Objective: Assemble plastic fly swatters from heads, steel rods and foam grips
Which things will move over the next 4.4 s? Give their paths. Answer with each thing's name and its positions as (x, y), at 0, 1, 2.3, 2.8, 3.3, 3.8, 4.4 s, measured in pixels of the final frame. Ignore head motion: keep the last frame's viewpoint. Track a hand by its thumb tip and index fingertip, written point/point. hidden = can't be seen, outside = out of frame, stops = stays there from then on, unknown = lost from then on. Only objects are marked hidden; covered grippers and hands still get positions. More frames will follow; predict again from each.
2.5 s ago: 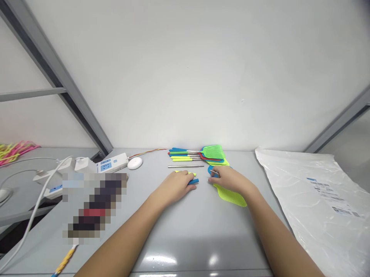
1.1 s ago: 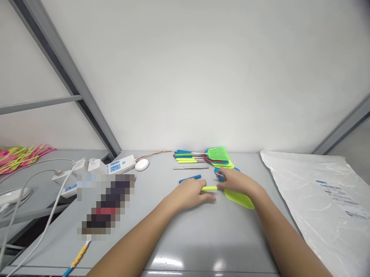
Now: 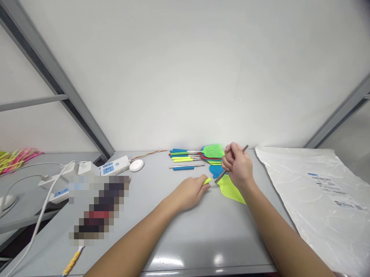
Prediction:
steel telescopic rod: (231, 164) (225, 169) (220, 169) (219, 173) (217, 174) (221, 167) (216, 167)
left hand: (209, 185)/(206, 187) (208, 184)/(202, 190) (180, 160)/(196, 169) (180, 164)/(198, 175) (180, 164)/(197, 175) (205, 172)/(210, 185) (208, 189)/(212, 194)
right hand: (232, 143)/(228, 152) (235, 148)/(232, 156) (222, 157)/(222, 162) (218, 162)/(221, 171) (214, 165)/(219, 173) (216, 151)/(220, 166) (206, 154)/(213, 169)

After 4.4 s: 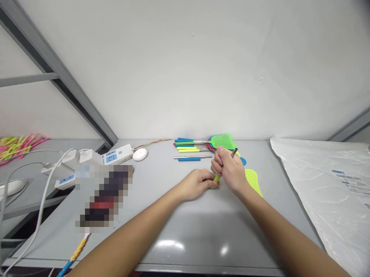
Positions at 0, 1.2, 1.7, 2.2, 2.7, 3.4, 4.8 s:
yellow-green foam grip: (217, 178) (226, 163) (222, 166) (223, 174) (226, 184) (225, 193) (189, 185)
steel telescopic rod: (229, 161) (254, 152) (245, 155) hidden hidden hidden (206, 164)
left hand: (216, 184)/(221, 189) (213, 166)/(214, 177) (215, 174)/(209, 182) (216, 184)/(208, 190) (222, 202)/(216, 202) (223, 210)/(218, 210) (206, 163)/(204, 177)
right hand: (217, 145)/(224, 163) (253, 138)/(255, 149) (242, 145)/(246, 152) (233, 147)/(239, 153) (225, 148)/(230, 154) (216, 152)/(222, 159) (216, 148)/(213, 155)

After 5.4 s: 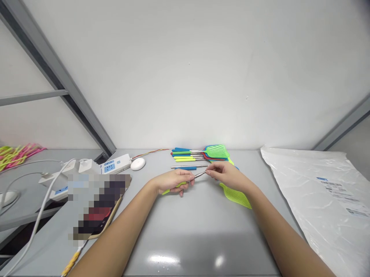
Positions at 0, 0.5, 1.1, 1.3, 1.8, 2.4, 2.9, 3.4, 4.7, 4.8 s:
yellow-green foam grip: (174, 188) (168, 195) (167, 194) (167, 193) (173, 190) (169, 184) stops
steel telescopic rod: (197, 176) (200, 178) (203, 189) (204, 189) (207, 191) (200, 188) stops
yellow-green swatter head: (236, 195) (236, 195) (236, 195) (243, 200) (239, 199) (239, 197) (235, 201) stops
left hand: (195, 175)/(193, 185) (201, 178)/(199, 189) (208, 190)/(199, 195) (209, 191)/(200, 195) (211, 194)/(202, 196) (208, 189)/(196, 195) stops
right hand: (208, 172)/(207, 176) (206, 175)/(208, 179) (226, 186)/(226, 183) (224, 195)/(223, 185) (219, 197)/(219, 191) (213, 177)/(217, 188) (212, 180)/(214, 188) stops

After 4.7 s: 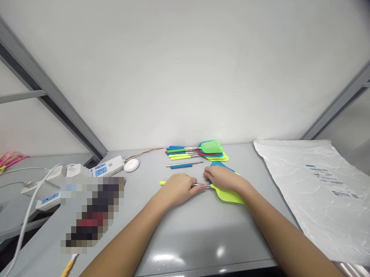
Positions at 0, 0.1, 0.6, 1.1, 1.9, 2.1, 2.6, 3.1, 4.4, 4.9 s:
yellow-green foam grip: (165, 183) (164, 183) (164, 189) (167, 188) (167, 189) (167, 188) (168, 183) (162, 180) (184, 217) (179, 215)
steel telescopic rod: (197, 185) (197, 185) (202, 185) (202, 184) (204, 183) (206, 182) (205, 181) (197, 173) (197, 182) (196, 181)
yellow-green swatter head: (230, 193) (230, 193) (231, 187) (233, 181) (234, 181) (233, 181) (232, 182) (221, 170) (211, 151) (211, 148)
left hand: (204, 186)/(192, 193) (204, 186)/(192, 191) (207, 187)/(195, 191) (208, 185)/(198, 191) (207, 185)/(198, 191) (205, 184)/(200, 190) (204, 183)/(199, 188) (197, 174)/(193, 179) (204, 171)/(202, 182) (202, 168)/(201, 181)
right hand: (207, 175)/(208, 181) (207, 174)/(209, 181) (208, 168)/(211, 175) (208, 164)/(210, 170) (208, 164)/(209, 168) (209, 164)/(210, 170) (208, 162)/(208, 168) (219, 146)/(219, 146) (205, 155)/(201, 167) (203, 154)/(198, 167)

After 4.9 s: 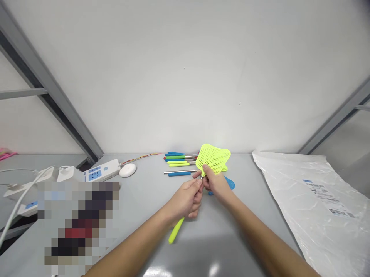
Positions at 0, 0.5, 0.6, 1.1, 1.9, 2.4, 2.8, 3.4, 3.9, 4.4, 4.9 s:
yellow-green foam grip: (176, 229) (181, 230) (182, 230) (180, 205) (206, 176) (206, 176) (207, 176) (211, 175) (220, 180) (228, 184) (232, 173)
steel telescopic rod: (195, 192) (195, 196) (194, 197) (177, 173) (190, 170) (190, 171) (189, 170) (189, 168) (190, 172) (191, 174) (198, 173)
yellow-green swatter head: (213, 158) (210, 159) (207, 161) (172, 143) (160, 157) (161, 159) (159, 159) (149, 153) (152, 160) (154, 163) (157, 175)
left hand: (202, 179)/(200, 192) (201, 178)/(202, 190) (200, 177)/(203, 190) (176, 162)/(181, 163) (186, 167)/(189, 163) (177, 162)/(181, 160) (175, 161)/(180, 159) (166, 156)/(171, 154) (183, 166)/(188, 165) (186, 168)/(193, 171) (195, 180)/(199, 175)
right hand: (204, 164)/(198, 177) (200, 166)/(194, 179) (199, 166)/(193, 179) (195, 171)/(191, 169) (197, 175)/(203, 183) (200, 174)/(202, 183) (199, 176)/(205, 178) (205, 176)/(212, 179) (205, 176)/(204, 178) (196, 176)/(196, 177) (205, 173)/(205, 176)

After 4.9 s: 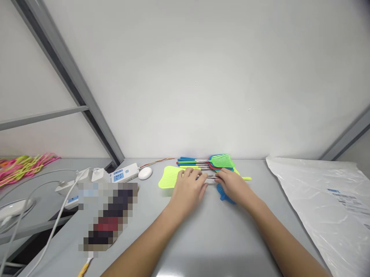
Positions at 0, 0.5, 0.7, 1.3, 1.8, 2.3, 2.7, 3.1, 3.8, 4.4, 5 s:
yellow-green foam grip: (244, 178) (241, 185) (243, 192) (250, 182) (241, 185) (245, 183) (249, 176) (246, 180) (250, 178) (251, 185) (247, 179)
steel telescopic rod: (210, 177) (207, 185) (206, 186) (207, 179) (203, 183) (203, 179) (201, 176) (195, 176) (190, 175) (189, 172) (181, 174)
yellow-green swatter head: (172, 178) (169, 188) (170, 182) (163, 176) (154, 181) (149, 174) (135, 174) (125, 172) (111, 172) (117, 159) (103, 170)
left hand: (207, 184)/(211, 179) (204, 187)/(206, 192) (203, 187)/(206, 193) (201, 181)/(202, 182) (200, 185)/(204, 189) (195, 180)/(198, 182) (199, 178)/(196, 180) (194, 177)/(198, 180) (196, 177)/(200, 178) (199, 176)/(199, 177) (202, 178)/(201, 177)
right hand: (217, 178)/(216, 181) (209, 187)/(210, 188) (207, 187)/(209, 191) (216, 179)/(216, 184) (208, 184)/(210, 188) (212, 181)/(213, 183) (219, 177)/(219, 180) (216, 179)/(216, 181) (218, 177)/(217, 180) (212, 178)/(210, 180) (215, 178)/(215, 180)

